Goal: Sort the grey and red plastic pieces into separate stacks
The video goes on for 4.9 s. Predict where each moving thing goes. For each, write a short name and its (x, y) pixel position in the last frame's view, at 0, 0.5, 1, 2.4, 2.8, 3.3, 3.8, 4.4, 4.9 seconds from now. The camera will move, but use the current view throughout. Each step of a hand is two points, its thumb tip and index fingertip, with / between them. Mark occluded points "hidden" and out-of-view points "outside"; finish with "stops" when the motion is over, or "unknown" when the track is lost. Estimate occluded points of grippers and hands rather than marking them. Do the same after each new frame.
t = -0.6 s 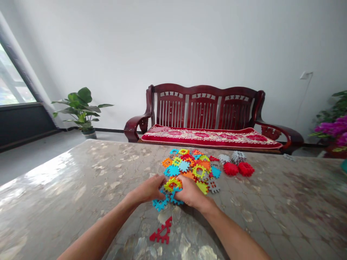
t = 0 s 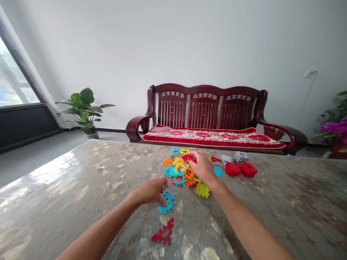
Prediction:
red triangular plastic piece: (165, 233) (161, 239) (188, 173) hidden hidden hidden hidden hidden hidden
blue plastic frame piece: (166, 202) (166, 184) (170, 170) stops
red square grid piece: hidden hidden hidden hidden hidden (223, 170) (238, 194) (229, 183) (229, 186)
pile of colourful plastic pieces: (187, 170) (194, 168) stops
left hand: (163, 206)/(165, 190) (165, 186)/(164, 178) (170, 161)/(168, 158) (165, 160)/(166, 159) stops
right hand: (185, 161)/(186, 157) (160, 255)/(163, 233) (186, 177)/(185, 172) (215, 172)/(211, 162) (212, 171)/(210, 164) (223, 164)/(219, 162) (232, 176)/(226, 174) (236, 189)/(225, 183) (231, 192)/(229, 183)

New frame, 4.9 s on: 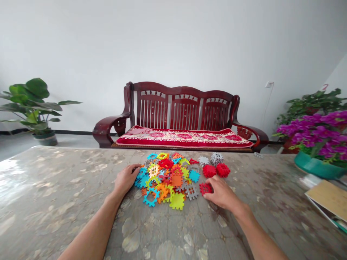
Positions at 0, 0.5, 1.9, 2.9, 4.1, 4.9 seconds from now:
red square grid piece: (205, 189) (207, 190) (223, 166) stops
red square frame piece: hidden hidden hidden hidden (196, 175) (204, 186)
right hand: (207, 195)/(206, 187) (210, 196)/(209, 190) (227, 167)/(225, 154) (193, 169)/(190, 163) (198, 180)/(195, 165) (209, 179)/(208, 181)

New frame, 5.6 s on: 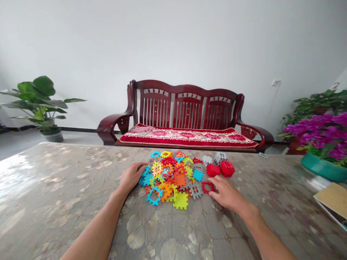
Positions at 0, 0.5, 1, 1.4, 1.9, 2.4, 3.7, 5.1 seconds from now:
red square frame piece: (208, 187) (209, 189) (211, 188) (211, 187) (216, 175) (228, 164) (227, 167) (227, 167)
left hand: (144, 166)/(147, 165) (144, 166)/(147, 165) (144, 166)/(147, 165) (144, 166)/(147, 165) (144, 166)/(147, 165) (144, 166)/(147, 165) (144, 166)/(147, 165) (155, 171)/(155, 166)
right hand: (212, 191)/(207, 181) (213, 194)/(204, 180) (218, 192)/(207, 177) (212, 191)/(210, 182) (219, 183)/(216, 168) (231, 165)/(236, 155) (195, 176)/(195, 167) (192, 176)/(188, 171)

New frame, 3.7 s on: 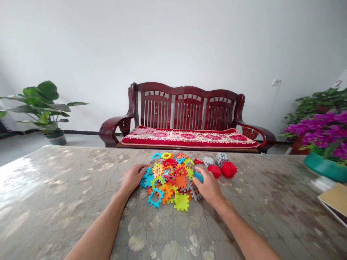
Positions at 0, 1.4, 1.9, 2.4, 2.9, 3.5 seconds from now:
left hand: (145, 168)/(148, 167) (155, 173)/(156, 168) (154, 172)/(152, 170) (147, 165)/(147, 163) (146, 166)/(147, 160) (146, 167)/(150, 164)
right hand: (195, 177)/(195, 168) (193, 177)/(189, 172) (190, 179)/(185, 174) (192, 176)/(187, 174) (191, 174)/(189, 169) (189, 169)/(184, 166)

